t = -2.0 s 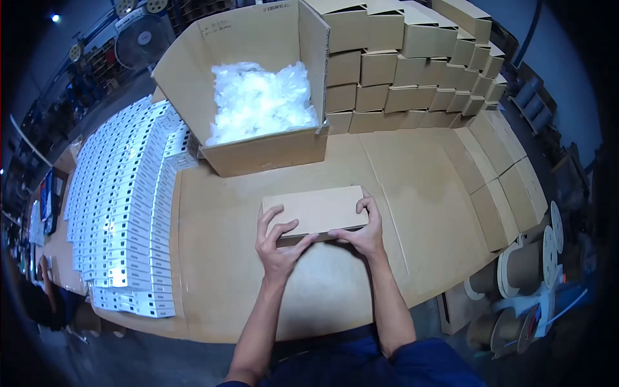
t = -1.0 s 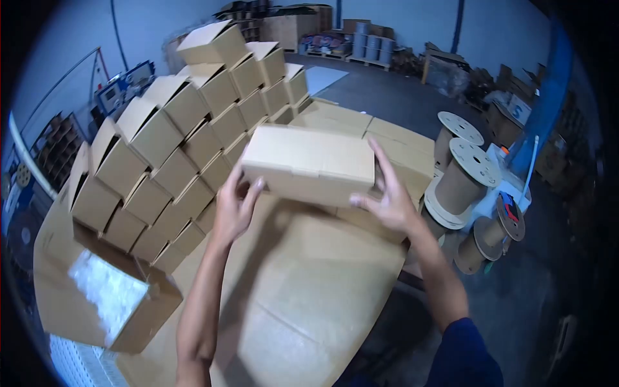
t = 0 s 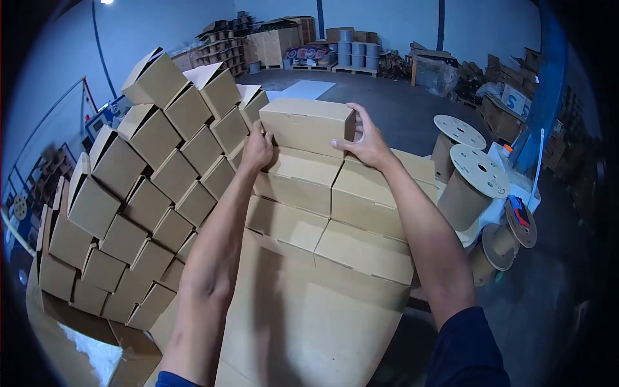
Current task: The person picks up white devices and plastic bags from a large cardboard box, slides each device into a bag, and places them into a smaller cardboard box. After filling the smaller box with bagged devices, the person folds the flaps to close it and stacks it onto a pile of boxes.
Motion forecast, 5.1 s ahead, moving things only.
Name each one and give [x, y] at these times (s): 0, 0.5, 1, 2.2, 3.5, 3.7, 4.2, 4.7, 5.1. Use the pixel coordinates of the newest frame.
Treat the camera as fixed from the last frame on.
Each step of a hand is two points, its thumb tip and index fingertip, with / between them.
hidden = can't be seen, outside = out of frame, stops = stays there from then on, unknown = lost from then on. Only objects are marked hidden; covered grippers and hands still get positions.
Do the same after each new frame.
small brown cardboard box: [155, 79] [155, 79] [147, 74] outside [151, 384] [151, 386] [149, 375] stops
left hand: [269, 133]/[262, 121] [170, 88]/[167, 84] [106, 74]/[138, 75] outside outside outside outside outside unknown
right hand: [333, 144]/[350, 105] [294, 106]/[307, 74] [142, 95]/[170, 32] outside/[197, 377] [160, 380]/[148, 356] [156, 377]/[148, 352] [173, 344]/[176, 333] [159, 386]/[152, 372] outside

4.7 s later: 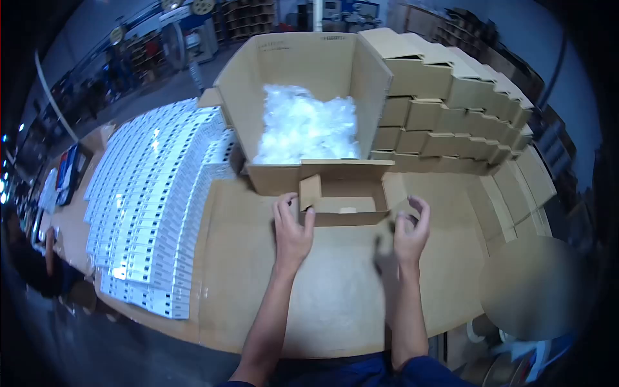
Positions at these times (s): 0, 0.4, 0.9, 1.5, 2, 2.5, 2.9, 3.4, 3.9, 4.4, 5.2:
white square device with logo: hidden hidden [215, 172] [219, 188] [334, 102] [335, 96] [342, 159] [358, 261] [362, 277] [364, 275] [358, 284]
clear plastic bag: hidden hidden hidden hidden hidden [306, 103] [320, 195] [331, 296] [337, 286] [333, 293] [328, 294]
left hand: [310, 212]/[294, 196] [221, 191]/[216, 175] [215, 183]/[211, 168] [220, 212]/[217, 200] [292, 136]/[286, 130] [297, 106]/[300, 114] [313, 175]/[317, 180] [316, 277]/[319, 268] [328, 282]/[324, 283] [315, 277]/[311, 273] [309, 266]/[297, 248]
right hand: [399, 212]/[409, 199] [261, 225]/[253, 201] [233, 183]/[229, 155] [227, 193]/[225, 172] [328, 114]/[323, 111] [311, 105]/[317, 103] [329, 181]/[337, 178] [356, 272]/[353, 278] [362, 282]/[349, 282] [352, 288]/[352, 286] [348, 296]/[350, 296]

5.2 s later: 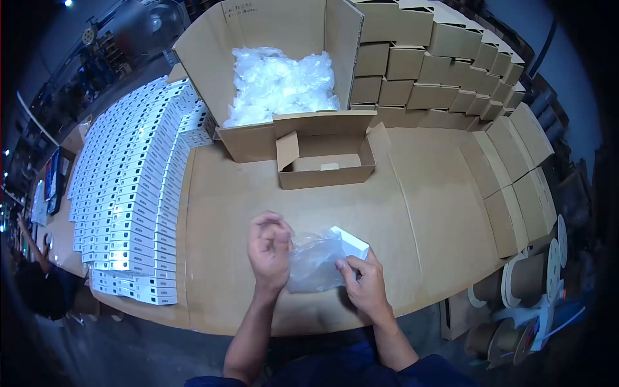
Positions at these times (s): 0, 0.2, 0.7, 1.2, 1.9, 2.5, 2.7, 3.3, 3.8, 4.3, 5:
white square device with logo: [348, 248] [354, 242] [381, 217] [332, 221] [322, 239] [309, 241] [312, 257] [317, 251] [317, 249] [319, 252] [340, 191]
clear plastic bag: [314, 261] [316, 253] [323, 263] [322, 266] [319, 271] [310, 257] [311, 254] [313, 249] [316, 243] [316, 250] [335, 185]
left hand: [288, 230]/[274, 211] [310, 263]/[276, 217] [327, 278]/[314, 251] [326, 278]/[314, 250] [303, 261]/[305, 244] [280, 248]/[290, 233] [278, 249]/[291, 227] [300, 247]/[307, 236] [289, 236]/[304, 233] [308, 260]/[313, 246] [292, 222]/[288, 183]
right hand: [338, 263]/[340, 262] [341, 259]/[343, 259] [392, 229]/[402, 205] [346, 226]/[365, 212] [332, 228]/[339, 214] [338, 246]/[339, 241] [346, 251]/[344, 247] [340, 232]/[343, 231] [325, 260]/[320, 241] [326, 259]/[326, 242] [358, 205]/[364, 199]

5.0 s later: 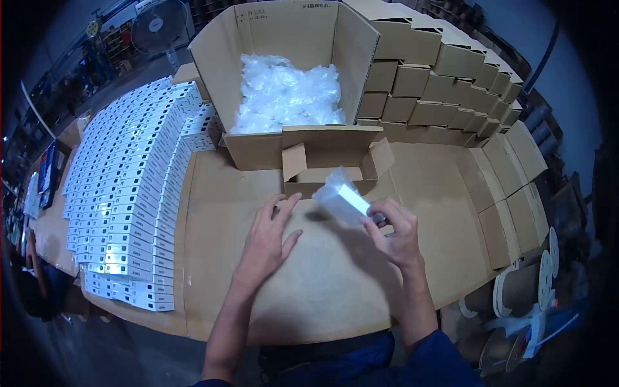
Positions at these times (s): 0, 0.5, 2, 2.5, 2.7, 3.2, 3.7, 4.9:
white square device with logo: [346, 203] [370, 156] [366, 164] stops
clear plastic bag: [341, 197] [369, 151] [366, 163] stops
white square device with logo: hidden hidden [192, 137] [184, 144] [194, 153] [330, 53] [340, 41] [325, 216]
clear plastic bag: hidden hidden hidden hidden hidden hidden [310, 62] [298, 242]
left hand: [298, 233]/[296, 194] [294, 219]/[292, 180] [196, 150]/[191, 131] [184, 160]/[180, 150] [201, 181]/[192, 171] [303, 82]/[299, 76] [301, 60]/[297, 59] [282, 270]/[249, 238]
right hand: [365, 217]/[370, 212] [377, 168]/[382, 162] [225, 176]/[223, 164] [216, 172]/[212, 143] [209, 159]/[205, 143] [322, 60]/[315, 61] [331, 46]/[325, 39] [313, 249]/[318, 236]

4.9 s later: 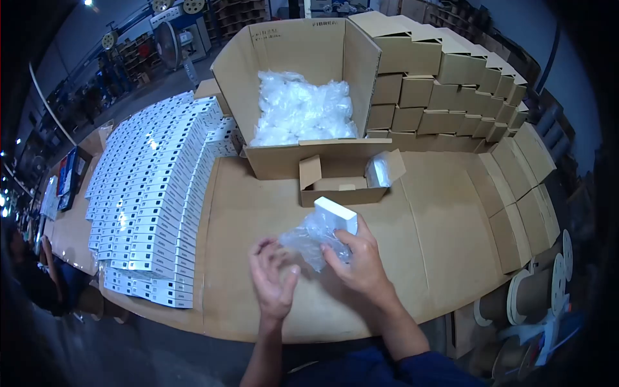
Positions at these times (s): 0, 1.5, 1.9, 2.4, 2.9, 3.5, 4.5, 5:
white square device with logo: [336, 219] [343, 250] [343, 259] [357, 237] [334, 234] [328, 222] [322, 245] [321, 249]
clear plastic bag: [311, 242] [325, 265] [312, 269] [317, 257] [324, 265] [324, 265] [326, 270] [320, 260]
left hand: [296, 268]/[267, 238] [320, 258]/[314, 252] [292, 233]/[287, 216] [325, 270]/[317, 258] [329, 275]/[323, 260] [327, 273]/[318, 255] [297, 254]/[313, 246] [291, 252]/[304, 240]
right hand: [325, 249]/[330, 237] [335, 269]/[338, 264] [341, 272]/[339, 274] [360, 258]/[352, 247] [358, 245]/[344, 243] [353, 224]/[334, 213] [343, 238]/[329, 225] [345, 246]/[344, 240]

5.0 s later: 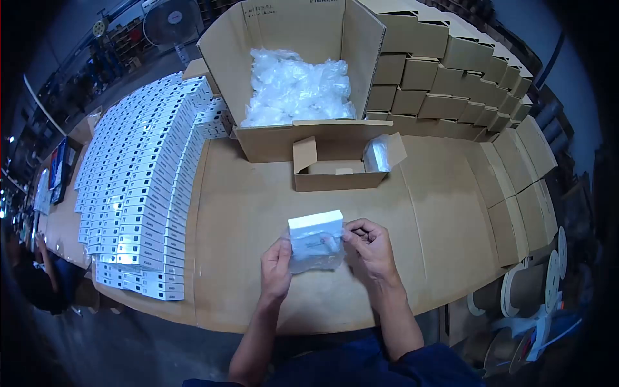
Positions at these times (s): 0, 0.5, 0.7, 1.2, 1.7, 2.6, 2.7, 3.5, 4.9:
white square device with logo: [316, 238] [321, 243] [321, 241] [314, 242] [321, 247] [360, 169] [368, 154] [369, 155] [328, 146]
clear plastic bag: [315, 250] [320, 244] [317, 239] [311, 238] [321, 241] [354, 165] [365, 150] [367, 153] [325, 145]
left hand: [284, 241]/[298, 228] [283, 234]/[292, 212] [308, 244]/[310, 224] [290, 229]/[304, 232] [297, 232]/[299, 214] [300, 214]/[296, 173] [294, 211]/[298, 172] [288, 198]/[303, 171] [206, 138]/[207, 127]
right hand: [342, 235]/[341, 229] [322, 254]/[324, 229] [326, 247]/[326, 235] [345, 242]/[339, 225] [330, 257]/[322, 237] [373, 188]/[377, 180] [379, 173]/[383, 166] [370, 163]/[373, 165] [241, 173]/[237, 156]

